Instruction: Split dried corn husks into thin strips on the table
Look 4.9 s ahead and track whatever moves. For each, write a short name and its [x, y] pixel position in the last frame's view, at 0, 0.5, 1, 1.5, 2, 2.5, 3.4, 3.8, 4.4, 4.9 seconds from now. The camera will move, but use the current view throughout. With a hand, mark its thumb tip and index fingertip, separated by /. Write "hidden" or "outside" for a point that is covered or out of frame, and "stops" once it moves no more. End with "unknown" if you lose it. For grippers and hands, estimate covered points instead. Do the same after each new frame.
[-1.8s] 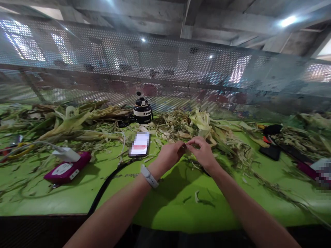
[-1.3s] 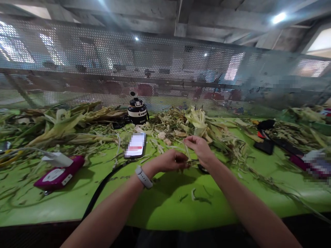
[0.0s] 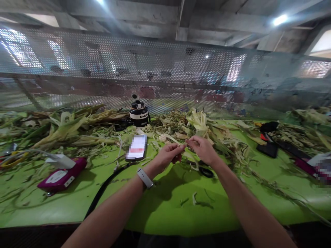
bunch of pale corn husk strips: [184, 147] [180, 145] [179, 143] [176, 140] [172, 139] [175, 141] [176, 148] [187, 158] [180, 151] [179, 148]
left hand: [185, 146]/[180, 154] [184, 145]/[183, 150] [181, 140]/[180, 146] [180, 141]/[178, 143] [174, 140]/[175, 142] [180, 142]/[175, 150] [189, 159]/[187, 161] [192, 158]/[184, 166] [185, 147]/[184, 158] [181, 141]/[180, 153]
right hand: [186, 141]/[187, 146] [192, 136]/[191, 134] [186, 141]/[184, 144] [178, 148]/[179, 155] [182, 146]/[184, 151] [180, 147]/[183, 155] [177, 151]/[175, 150] [181, 145]/[178, 145] [185, 145]/[191, 152] [193, 135]/[194, 138]

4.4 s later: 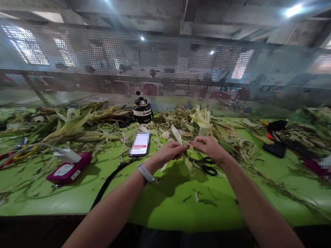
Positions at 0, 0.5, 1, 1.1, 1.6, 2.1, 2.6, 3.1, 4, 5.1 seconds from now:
bunch of pale corn husk strips: [184, 148] [183, 145] [181, 138] [181, 138] [177, 141] [180, 144] [185, 145] [187, 150] [187, 147] [182, 144]
left hand: [189, 145]/[187, 155] [185, 139]/[183, 151] [184, 138]/[187, 141] [185, 138]/[187, 144] [181, 135]/[179, 138] [187, 141]/[184, 143] [189, 146]/[190, 149] [193, 151]/[191, 156] [189, 143]/[191, 153] [185, 140]/[184, 145]
right hand: [189, 143]/[195, 149] [197, 133]/[198, 135] [180, 149]/[180, 153] [180, 148]/[181, 155] [181, 145]/[185, 154] [193, 136]/[194, 150] [192, 135]/[186, 140] [196, 134]/[198, 124] [191, 135]/[187, 139] [204, 130]/[204, 131]

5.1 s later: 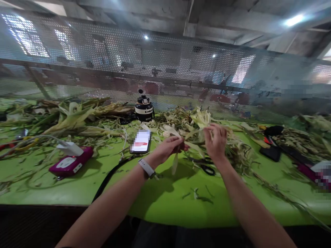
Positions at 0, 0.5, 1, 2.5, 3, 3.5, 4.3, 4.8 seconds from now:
bunch of pale corn husk strips: [183, 143] [175, 133] [172, 133] [185, 141] [180, 138] [186, 138] [183, 142] [184, 140]
left hand: [186, 139]/[185, 144] [178, 131]/[177, 131] [175, 130]/[172, 130] [190, 143]/[185, 143] [178, 145]/[179, 145] [184, 142]/[185, 139] [185, 139]/[181, 143] [184, 139]/[181, 141]
right hand: [205, 130]/[205, 131] [176, 151]/[176, 144] [182, 144]/[184, 150] [191, 137]/[191, 141] [183, 144]/[182, 145] [187, 140]/[186, 142] [187, 140]/[186, 145] [185, 140]/[187, 143]

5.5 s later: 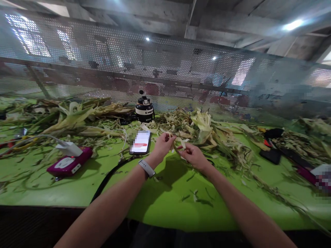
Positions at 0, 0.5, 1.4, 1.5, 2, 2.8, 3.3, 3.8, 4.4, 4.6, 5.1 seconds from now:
bunch of pale corn husk strips: [177, 141] [177, 140] [185, 141] [183, 142] [182, 141] [183, 145] [183, 144] [185, 146] [193, 159] [192, 158] [194, 161]
left hand: [176, 136]/[173, 139] [175, 138]/[172, 140] [184, 143]/[182, 144] [182, 140]/[178, 141] [181, 142]/[177, 140] [185, 148]/[181, 144] [183, 148]/[181, 144] [185, 151]/[185, 145] [192, 163]/[190, 166] [193, 161]/[190, 165] [199, 163]/[195, 170]
right hand: [178, 152]/[178, 150] [179, 151]/[179, 143] [191, 138]/[192, 139] [193, 136]/[194, 135] [188, 143]/[189, 143] [184, 146]/[186, 140] [187, 147]/[187, 138] [188, 143]/[188, 146] [188, 141]/[190, 144] stops

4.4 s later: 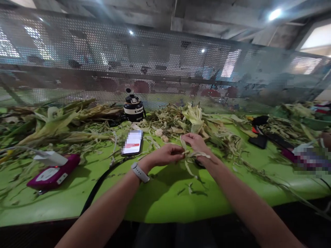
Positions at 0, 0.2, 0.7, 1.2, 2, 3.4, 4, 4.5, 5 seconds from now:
bunch of pale corn husk strips: [186, 153] [185, 152] [187, 155] [181, 142] [172, 135] [171, 139] [182, 148] [181, 146] [176, 142]
left hand: [184, 157]/[183, 161] [186, 155]/[184, 159] [191, 157]/[188, 164] [186, 147]/[182, 153] [177, 137]/[173, 138] [173, 136]/[173, 140] [185, 145]/[176, 156] [186, 145]/[179, 156] [181, 138]/[174, 148]
right hand: [180, 137]/[182, 139] [181, 134]/[182, 137] [180, 135]/[181, 139] [184, 132]/[182, 136] [181, 133]/[184, 137] [170, 155]/[173, 160] [176, 139]/[177, 142] [182, 132]/[180, 144] [179, 140]/[186, 148]

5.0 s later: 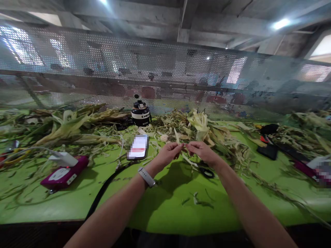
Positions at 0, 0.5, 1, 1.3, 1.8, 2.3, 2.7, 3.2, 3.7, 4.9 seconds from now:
bunch of pale corn husk strips: [182, 148] [184, 151] [178, 138] [179, 139] [179, 140] [177, 141] [179, 141] [178, 142] [182, 150] [186, 150]
left hand: [186, 145]/[179, 155] [189, 150]/[184, 158] [179, 139]/[180, 140] [182, 142]/[182, 146] [181, 142]/[182, 143] [180, 142]/[178, 140] [184, 144]/[180, 148] [181, 142]/[178, 146] [187, 149]/[183, 156] [186, 150]/[186, 152]
right hand: [185, 147]/[191, 156] [187, 141]/[193, 149] [192, 142]/[192, 144] [176, 153]/[176, 155] [178, 150]/[177, 156] [176, 154]/[179, 160] [185, 140]/[187, 153] [182, 146]/[183, 158] [186, 143]/[189, 154] [191, 138]/[185, 141]

